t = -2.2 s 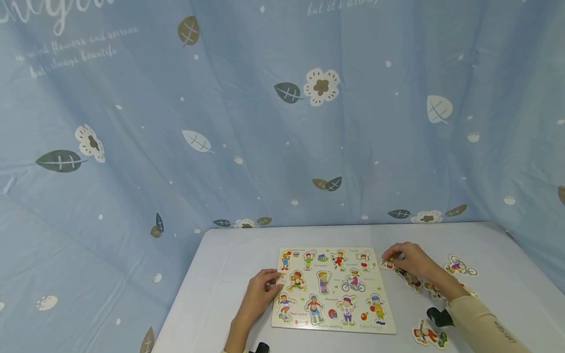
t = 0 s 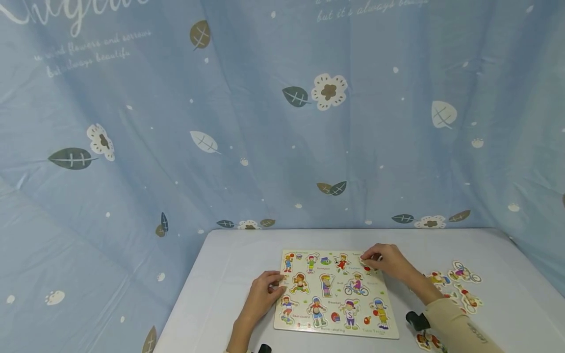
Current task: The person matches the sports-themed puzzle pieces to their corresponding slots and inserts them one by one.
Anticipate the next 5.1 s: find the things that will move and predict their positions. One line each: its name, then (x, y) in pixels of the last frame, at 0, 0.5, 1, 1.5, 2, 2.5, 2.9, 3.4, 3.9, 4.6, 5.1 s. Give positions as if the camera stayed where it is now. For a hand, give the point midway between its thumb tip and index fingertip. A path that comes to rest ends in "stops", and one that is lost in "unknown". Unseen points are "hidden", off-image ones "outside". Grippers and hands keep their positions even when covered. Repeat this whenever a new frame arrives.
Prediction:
puzzle piece of child in green top: (366, 263) (357, 263) (341, 264) (327, 264) (315, 264) stops
right hand: (363, 263) (353, 264) (335, 262) (322, 263) (311, 264) (305, 265) (305, 265) (307, 265) (310, 266) (335, 268) (360, 273)

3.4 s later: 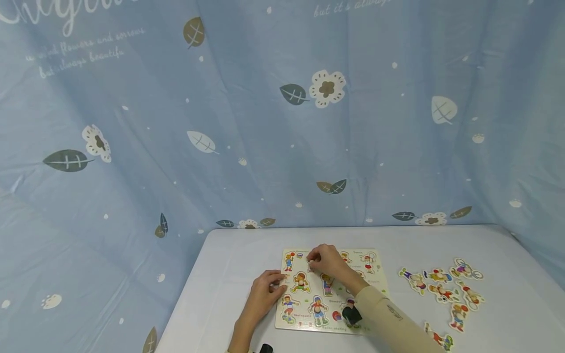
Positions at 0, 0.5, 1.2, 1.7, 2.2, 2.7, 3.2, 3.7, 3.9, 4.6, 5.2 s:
right hand: (307, 264) (310, 265) (336, 267) (361, 271) (389, 275) (412, 277) (414, 279) (415, 281) (414, 281) (414, 280) (408, 278)

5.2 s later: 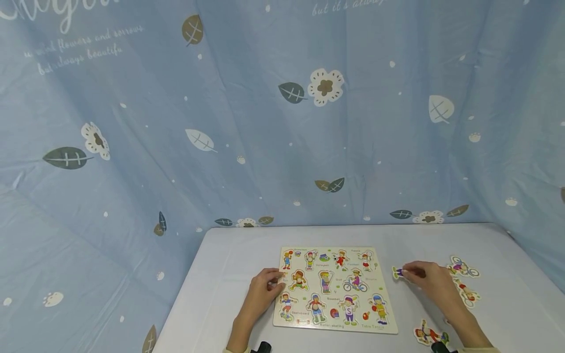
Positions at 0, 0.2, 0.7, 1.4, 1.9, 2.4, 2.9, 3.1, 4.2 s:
purple baseball player puzzle piece: (403, 274) (399, 274) (389, 277) (370, 289) (357, 301) (351, 309) stops
right hand: (405, 276) (401, 275) (388, 275) (367, 289) (354, 304) (346, 313) stops

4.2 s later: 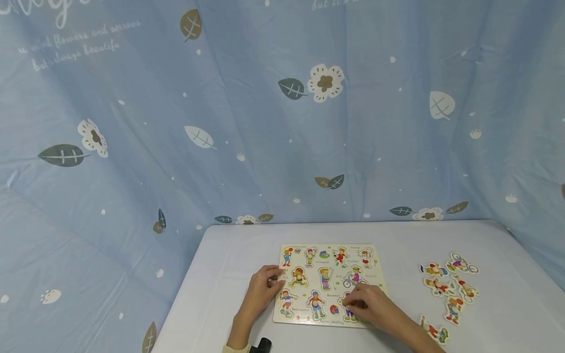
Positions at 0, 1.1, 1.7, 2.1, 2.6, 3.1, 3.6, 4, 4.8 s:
right hand: (344, 311) (371, 306) (417, 297) (427, 291) (432, 290) (434, 288) (435, 290) (436, 289) (427, 286)

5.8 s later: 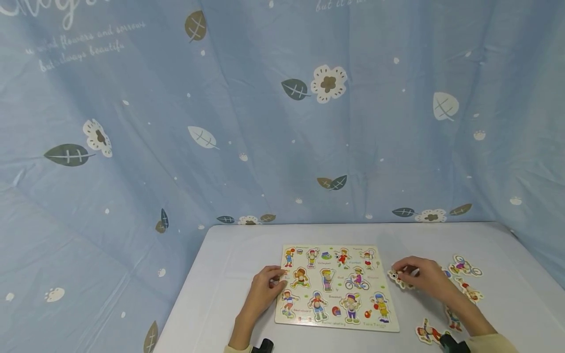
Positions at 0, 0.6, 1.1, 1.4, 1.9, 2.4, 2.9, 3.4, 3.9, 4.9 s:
red soccer player puzzle piece: (400, 278) (375, 272) (359, 265) (351, 262) (343, 259) stops
right hand: (397, 275) (373, 269) (358, 263) (349, 259) (340, 258) (339, 258) (340, 258) (340, 259) (342, 260) (363, 263)

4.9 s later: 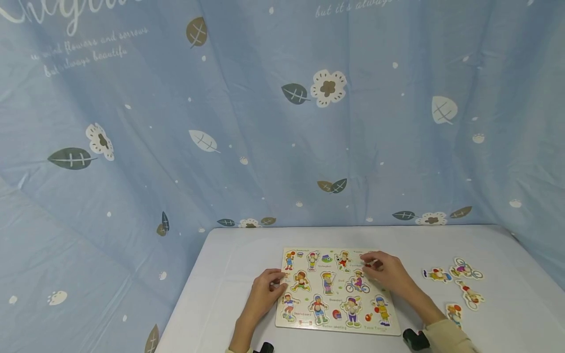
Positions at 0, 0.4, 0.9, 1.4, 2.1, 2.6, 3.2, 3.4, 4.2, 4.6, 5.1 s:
yellow and blue athlete puzzle piece: (437, 275) (437, 275) (437, 275) (437, 275) (436, 274) (435, 275) (424, 278) (421, 279) (405, 294) (393, 305) (384, 312)
right hand: (363, 266) (381, 267) (410, 270) (435, 274) (436, 275) (435, 276) (423, 277) (421, 279) (402, 292) (390, 302) (381, 310)

